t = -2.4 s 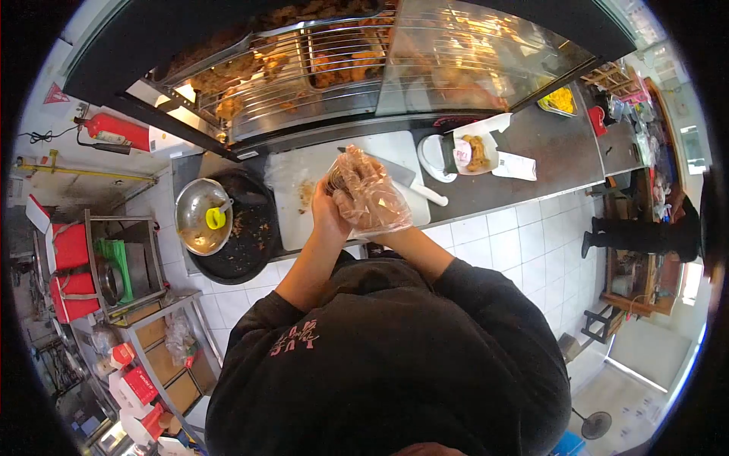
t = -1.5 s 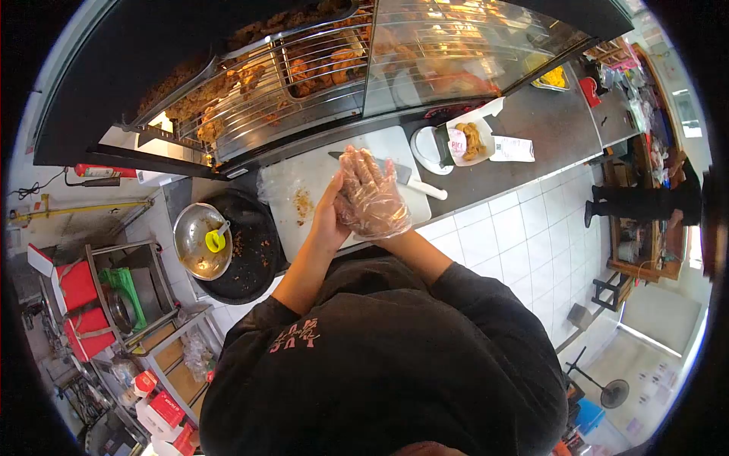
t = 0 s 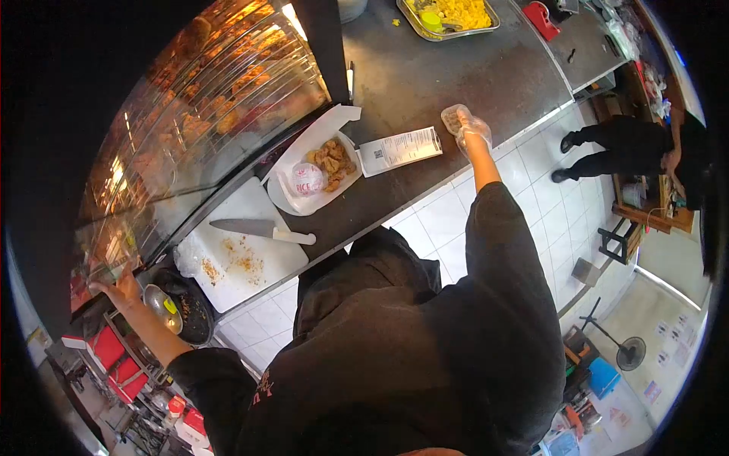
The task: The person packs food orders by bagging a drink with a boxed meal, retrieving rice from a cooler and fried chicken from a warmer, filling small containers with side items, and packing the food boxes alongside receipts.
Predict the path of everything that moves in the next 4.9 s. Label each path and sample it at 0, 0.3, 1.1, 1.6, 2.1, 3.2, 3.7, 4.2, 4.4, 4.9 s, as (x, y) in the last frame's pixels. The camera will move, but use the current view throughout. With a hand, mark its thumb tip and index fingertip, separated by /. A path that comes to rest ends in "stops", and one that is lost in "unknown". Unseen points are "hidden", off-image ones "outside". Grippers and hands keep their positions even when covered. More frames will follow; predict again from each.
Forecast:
red and white takeaway chicken box: (316, 171) (316, 171) (325, 163) (377, 132) (368, 127) (368, 127) (368, 127) (368, 127) (368, 127) (373, 133)
printed paper receipt: (400, 150) (400, 150) (400, 140) (426, 112) (436, 113) (429, 65) (424, 74) (420, 82) (448, 133) (440, 104)
small clear lidded container: (454, 119) (455, 122) (451, 119) (475, 108) (499, 98) stops
plastic packet of green vegetables: hidden hidden hidden hidden hidden hidden hidden outside (433, 89) (365, 133)
sliding glass warmer door: (142, 205) (127, 215) (116, 233) (116, 233) hidden hidden hidden hidden hidden hidden
left hand: (94, 282)/(116, 261) (90, 290)/(103, 274) (305, 187)/(290, 178) (376, 146)/(373, 134) (452, 89)/(435, 66) (470, 59)/(452, 54) unknown
right hand: (462, 111)/(461, 118) (456, 119)/(466, 119) (436, 132)/(435, 134) (469, 92)/(467, 89) (444, 79)/(438, 78) outside unknown

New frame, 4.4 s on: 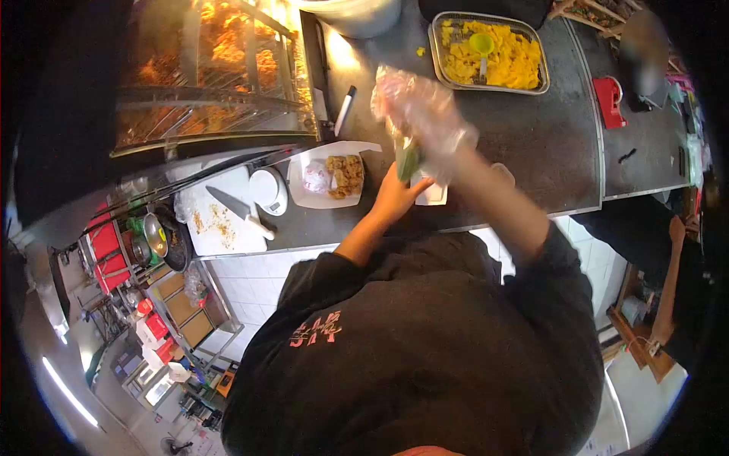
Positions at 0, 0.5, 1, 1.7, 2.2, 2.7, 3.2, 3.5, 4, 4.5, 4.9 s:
red and white takeaway chicken box: (329, 177) (339, 177) (408, 159) stops
printed paper receipt: (432, 192) (440, 156) (440, 156) (440, 156) (440, 156) (440, 156) (440, 156) (440, 156) (440, 156) (440, 156) (459, 155)
dark pen: (628, 155) (628, 155) (628, 155) (628, 155) (628, 155) (628, 155) (628, 155) (628, 155) (628, 155) (628, 155) (650, 153)
plastic packet of green vegetables: (407, 157) (326, 177) (388, 152) (388, 152) (388, 152) (388, 152) (388, 152) (388, 152) (388, 152) hidden hidden
orange and red sauce packet: hidden hidden hidden hidden hidden hidden (628, 84) (597, 79) (422, 179) (399, 163) (399, 163)
left hand: (428, 182)/(412, 161) (305, 175)/(302, 169) (350, 184)/(341, 179) (447, 272)/(438, 273) (449, 275)/(441, 276) (464, 209)/(463, 198) (665, 110)/(656, 103) (641, 98)/(627, 88) (453, 184)/(444, 182) (476, 195)/(461, 188) (474, 199)/(465, 188)
right hand: (395, 88)/(396, 100) (370, 183)/(375, 167) (661, 102)/(656, 102) unknown

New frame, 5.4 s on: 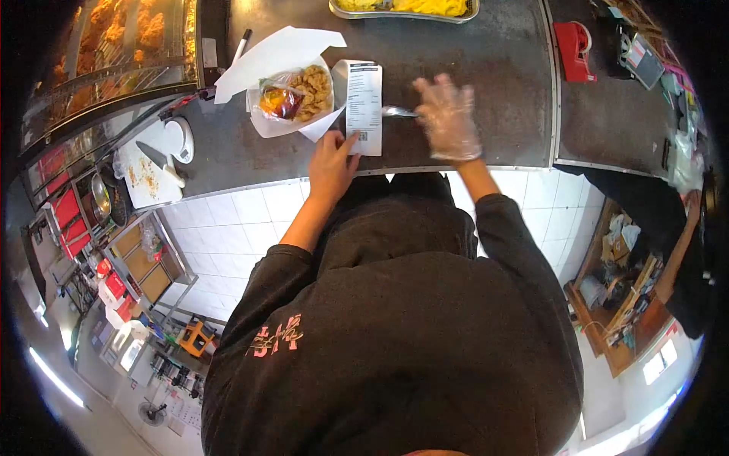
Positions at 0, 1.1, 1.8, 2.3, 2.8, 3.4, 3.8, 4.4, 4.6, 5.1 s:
red and white takeaway chicken box: (292, 98) (292, 98) (291, 99) (283, 102) (290, 106) (300, 110) (300, 120) (292, 128) (294, 127) (304, 124)
printed paper receipt: (363, 109) (376, 82) stops
dark pen: (399, 112) (372, 119) (390, 48) stops
left hand: (357, 159)/(357, 135) (354, 170)/(357, 142) (247, 108)/(252, 106) (216, 106)/(205, 102) (277, 116)/(251, 106) (260, 112)/(264, 118) (260, 120)/(264, 129) (262, 135)/(246, 102) (278, 158)/(272, 106) (296, 156)/(283, 109)
right hand: (418, 118)/(420, 112) (354, 116)/(357, 112) (321, 69)/(339, 66) (351, 54)/(356, 46) (310, 93)/(328, 77) (326, 112)/(335, 95) (332, 99)/(341, 99) (316, 138)/(293, 109) (322, 148)/(291, 127) (321, 146)/(289, 131)

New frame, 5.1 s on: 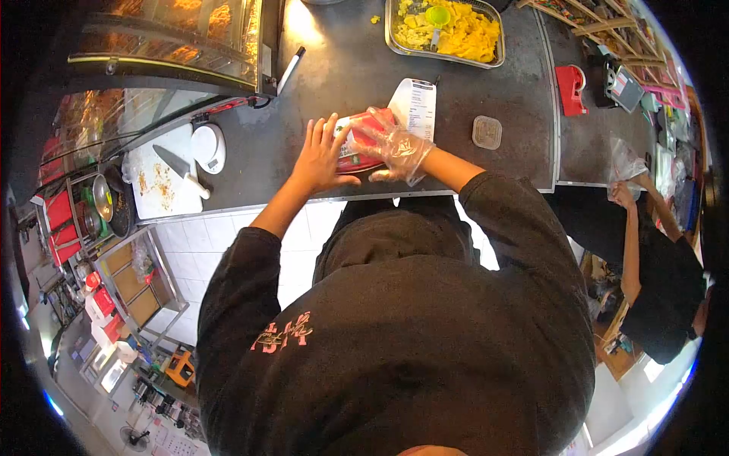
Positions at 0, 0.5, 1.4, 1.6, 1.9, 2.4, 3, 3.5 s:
red and white takeaway chicken box: (362, 142) (412, 124) (590, 154) (590, 155) (591, 154) (594, 160) (592, 159) (604, 151)
strip of clear tape: hidden hidden (588, 114) (583, 121) (571, 128) (589, 172) (579, 161) hidden
left hand: (352, 171)/(350, 125) (397, 144)/(412, 81) (588, 114)/(585, 119) (586, 123)/(581, 127) (573, 125)/(566, 128) (591, 175)/(585, 174) (578, 167)/(579, 155) (583, 171)/(598, 166)
right hand: (378, 164)/(351, 146) (423, 151)/(417, 94) (576, 168)/(601, 158) (576, 168)/(601, 158) (578, 169)/(602, 157) (582, 177)/(605, 164) (581, 178)/(603, 161) (589, 160)/(612, 152)

